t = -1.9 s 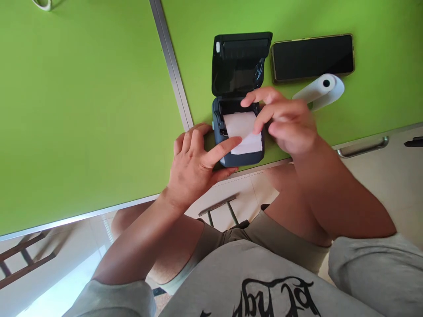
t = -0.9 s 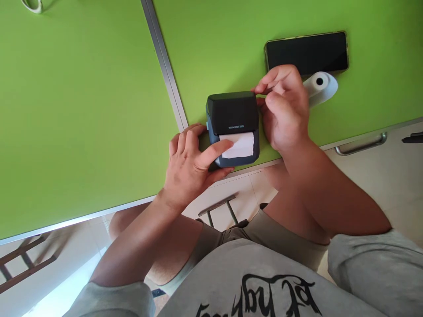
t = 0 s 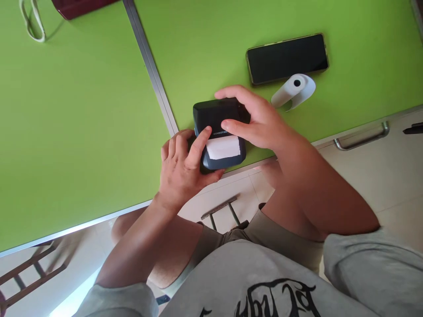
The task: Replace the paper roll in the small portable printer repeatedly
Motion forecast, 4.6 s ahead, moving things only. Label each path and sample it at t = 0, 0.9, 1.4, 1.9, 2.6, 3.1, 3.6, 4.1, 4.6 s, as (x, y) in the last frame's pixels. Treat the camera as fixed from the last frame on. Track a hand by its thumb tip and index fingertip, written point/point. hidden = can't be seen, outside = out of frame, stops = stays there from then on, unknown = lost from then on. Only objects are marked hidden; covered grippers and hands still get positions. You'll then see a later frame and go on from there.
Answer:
black portable printer: (220, 134) (220, 133) (219, 134) (219, 130) (220, 133) (220, 132) (220, 132) (219, 126) (220, 121)
thin paper roll with wide black core: (223, 147) (223, 147) (223, 147) (223, 147) (223, 147) (223, 147) (223, 147) (223, 147) (218, 131)
left hand: (223, 168)/(208, 127) (219, 168)/(211, 128) (230, 168)/(195, 119) (226, 172)/(202, 124) (225, 167)/(205, 127) (227, 168)/(204, 124) (229, 173)/(200, 121) stops
right hand: (220, 126)/(212, 102) (219, 125)/(212, 105) (222, 116)/(214, 105) (227, 111)/(223, 104) (226, 117)/(231, 108) (227, 118)/(233, 103) (229, 144)/(231, 107) (236, 77)/(244, 85) (214, 123)/(217, 121)

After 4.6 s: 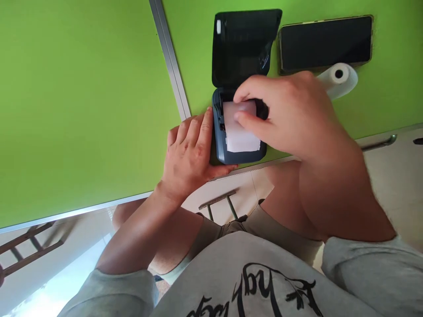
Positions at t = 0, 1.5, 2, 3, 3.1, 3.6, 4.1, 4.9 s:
black portable printer: (240, 110) (241, 110) (240, 113) (240, 112) (237, 119) (240, 118) (240, 108) (241, 116)
thin paper roll with wide black core: (239, 122) (300, 76) (281, 81) (287, 63) stops
thick paper roll with narrow core: (338, 77) (338, 77) (338, 77) (292, 74) (252, 96) (247, 97) (241, 120) (241, 126)
left hand: (243, 169)/(212, 110) (242, 165)/(210, 111) (241, 165)/(209, 111) (240, 165)/(209, 111) (240, 165)/(210, 111) (241, 165)/(211, 112) (239, 166)/(227, 119) (234, 165)/(236, 137)
right hand: (236, 112)/(239, 110) (280, 88)/(287, 65) (280, 99)/(291, 51) (260, 106)/(266, 66) (250, 113)/(245, 82) (248, 102)/(247, 109) (248, 123)/(248, 137) unknown

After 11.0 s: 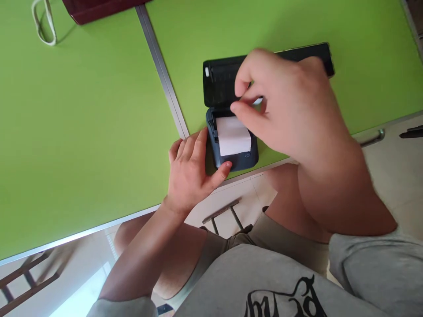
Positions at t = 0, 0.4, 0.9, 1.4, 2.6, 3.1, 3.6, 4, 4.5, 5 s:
black portable printer: (230, 125) (230, 121) (231, 125) (231, 123) (231, 124) (231, 123) (230, 125) (231, 129) (234, 136) (236, 148)
thin paper roll with wide black core: (258, 101) (258, 101) (258, 101) (258, 101) (261, 96) (265, 107) (263, 107) (274, 99) (236, 120) (234, 131)
thick paper roll with narrow core: (233, 134) (230, 132) (274, 110) (318, 89) (311, 90) stops
left hand: (233, 164)/(210, 129) (232, 164)/(211, 129) (232, 164)/(211, 129) (233, 165)/(211, 128) (233, 164)/(209, 129) (241, 168)/(210, 126) (241, 174)/(229, 143) (240, 175)/(232, 147) (239, 175)/(234, 148) (228, 147)/(217, 123)
right hand: (238, 105)/(238, 99) (232, 123)/(224, 120) unknown

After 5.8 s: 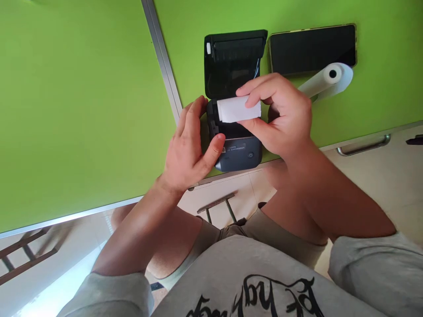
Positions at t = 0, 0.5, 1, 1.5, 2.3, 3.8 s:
black portable printer: (235, 128) (233, 126) (233, 116) (234, 118) (238, 131) (236, 131)
thin paper roll with wide black core: (239, 109) (231, 118) (237, 135) (238, 138) (242, 149) (242, 149)
left hand: (224, 141)/(211, 102) (224, 138)/(215, 103) (238, 156)/(211, 93) (239, 161)/(206, 85) (234, 153)/(223, 99) (238, 176)/(214, 121)
right hand: (236, 117)/(241, 113) (238, 124)/(239, 128) (265, 123)/(250, 136) (281, 90)/(269, 53) (235, 132)/(221, 114) (253, 99)/(236, 104)

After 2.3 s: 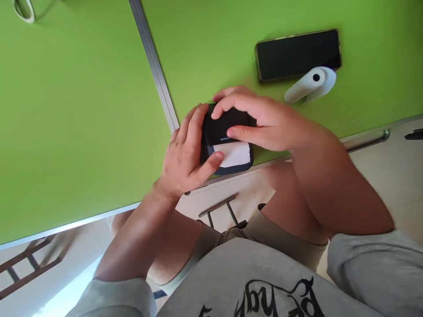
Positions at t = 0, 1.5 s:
left hand: (225, 157)/(213, 106) (232, 179)/(206, 127)
right hand: (226, 137)/(211, 120) (237, 107)/(225, 110)

